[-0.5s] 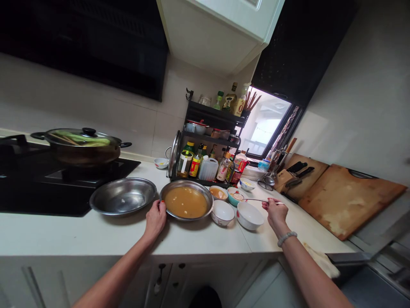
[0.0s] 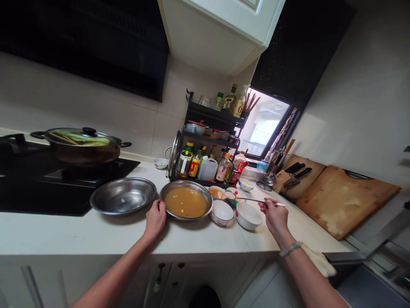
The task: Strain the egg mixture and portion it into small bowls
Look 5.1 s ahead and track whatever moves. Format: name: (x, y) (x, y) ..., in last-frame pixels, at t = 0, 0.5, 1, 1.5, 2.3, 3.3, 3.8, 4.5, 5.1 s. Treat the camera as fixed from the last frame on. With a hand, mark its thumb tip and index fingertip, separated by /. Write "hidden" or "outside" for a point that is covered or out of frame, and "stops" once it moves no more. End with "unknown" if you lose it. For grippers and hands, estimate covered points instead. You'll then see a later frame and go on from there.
small metal ladle: (250, 199) (229, 199) (246, 194) (252, 199) (250, 199) (254, 201) (248, 195) (208, 206) (232, 222)
right hand: (264, 196)/(266, 198) (244, 196)/(245, 197) (255, 194)/(254, 194) (260, 196)/(259, 197) (255, 199)/(254, 199) (263, 197)/(267, 200) (258, 191)/(260, 193) (219, 216)/(215, 211) (252, 234)/(251, 233)

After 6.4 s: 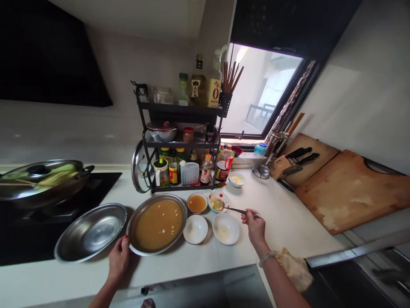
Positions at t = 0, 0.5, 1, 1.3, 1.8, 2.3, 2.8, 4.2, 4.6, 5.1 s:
small metal ladle: (234, 210) (238, 209) (233, 201) (203, 206) (220, 200) (231, 206) (232, 205) (230, 205) (231, 208) (217, 203)
left hand: (128, 237)/(131, 238) (129, 250)/(134, 252) (135, 244)/(135, 254) (136, 243)/(133, 254) (137, 244)/(130, 253) stops
right hand: (247, 208)/(247, 210) (252, 208)/(251, 209) (246, 200)/(246, 200) (217, 204)/(216, 204) (229, 205)/(226, 202) (240, 208)/(240, 208) (245, 204)/(246, 205) (238, 211)/(237, 208) (245, 207)/(245, 207) (232, 201)/(231, 201)

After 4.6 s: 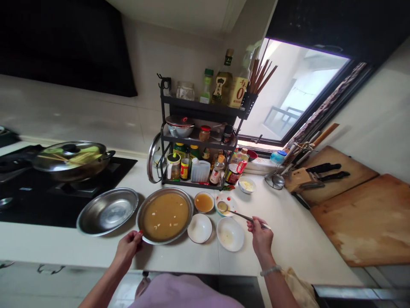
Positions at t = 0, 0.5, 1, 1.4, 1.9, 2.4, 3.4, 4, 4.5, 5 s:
small metal ladle: (239, 215) (226, 207) (204, 211) (239, 210) (238, 214) (224, 206) (239, 212) (240, 211) (210, 212) (235, 207)
right hand: (254, 217)/(254, 218) (241, 209)/(241, 209) (216, 223)/(210, 219) (247, 219)/(243, 215) (253, 216)/(253, 217) (239, 208)/(237, 207) (245, 220)/(243, 216) (255, 213)/(254, 214) (223, 213)/(221, 212) (245, 217)/(241, 212)

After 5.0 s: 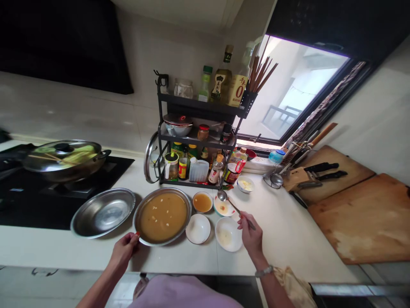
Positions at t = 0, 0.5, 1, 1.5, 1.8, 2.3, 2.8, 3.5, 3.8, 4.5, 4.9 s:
small metal ladle: (234, 207) (234, 215) (243, 211) (241, 209) (218, 211) (215, 206) (219, 210) (199, 207) (205, 202) (217, 208) (213, 205)
right hand: (244, 218)/(240, 213) (244, 219)/(243, 218) (257, 215)/(256, 215) (256, 213)/(255, 213) (230, 215)/(228, 213) (222, 217)/(219, 212) (231, 210)/(230, 210) (211, 214)/(208, 210) (216, 217)/(211, 211) (230, 209)/(230, 209) (225, 207)/(225, 206)

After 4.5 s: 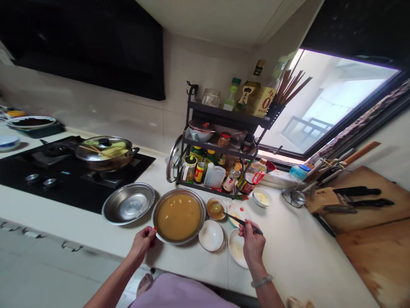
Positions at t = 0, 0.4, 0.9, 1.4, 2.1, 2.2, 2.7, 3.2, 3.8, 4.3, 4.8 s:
small metal ladle: (233, 217) (230, 214) (222, 211) (230, 218) (230, 214) (229, 216) (235, 217) (233, 214) (226, 210) (231, 218) (235, 217)
right hand: (247, 221)/(246, 221) (243, 218)/(242, 217) (231, 227)/(225, 221) (240, 221)/(238, 220) (239, 224)/(234, 221) (237, 223)/(233, 219) (249, 220)/(248, 219) (247, 218)/(246, 216) (235, 226)/(230, 219) (238, 221)/(236, 219) (248, 220)/(246, 220)

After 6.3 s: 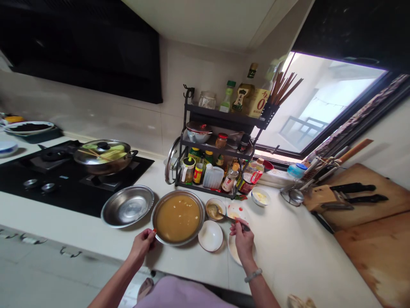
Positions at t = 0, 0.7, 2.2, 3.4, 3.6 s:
small metal ladle: (229, 218) (234, 215) (232, 215) (221, 209) (226, 212)
right hand: (237, 220)/(235, 219) (248, 217)/(246, 217) (244, 218)/(243, 218) (230, 226)/(226, 220) (234, 223)/(230, 217)

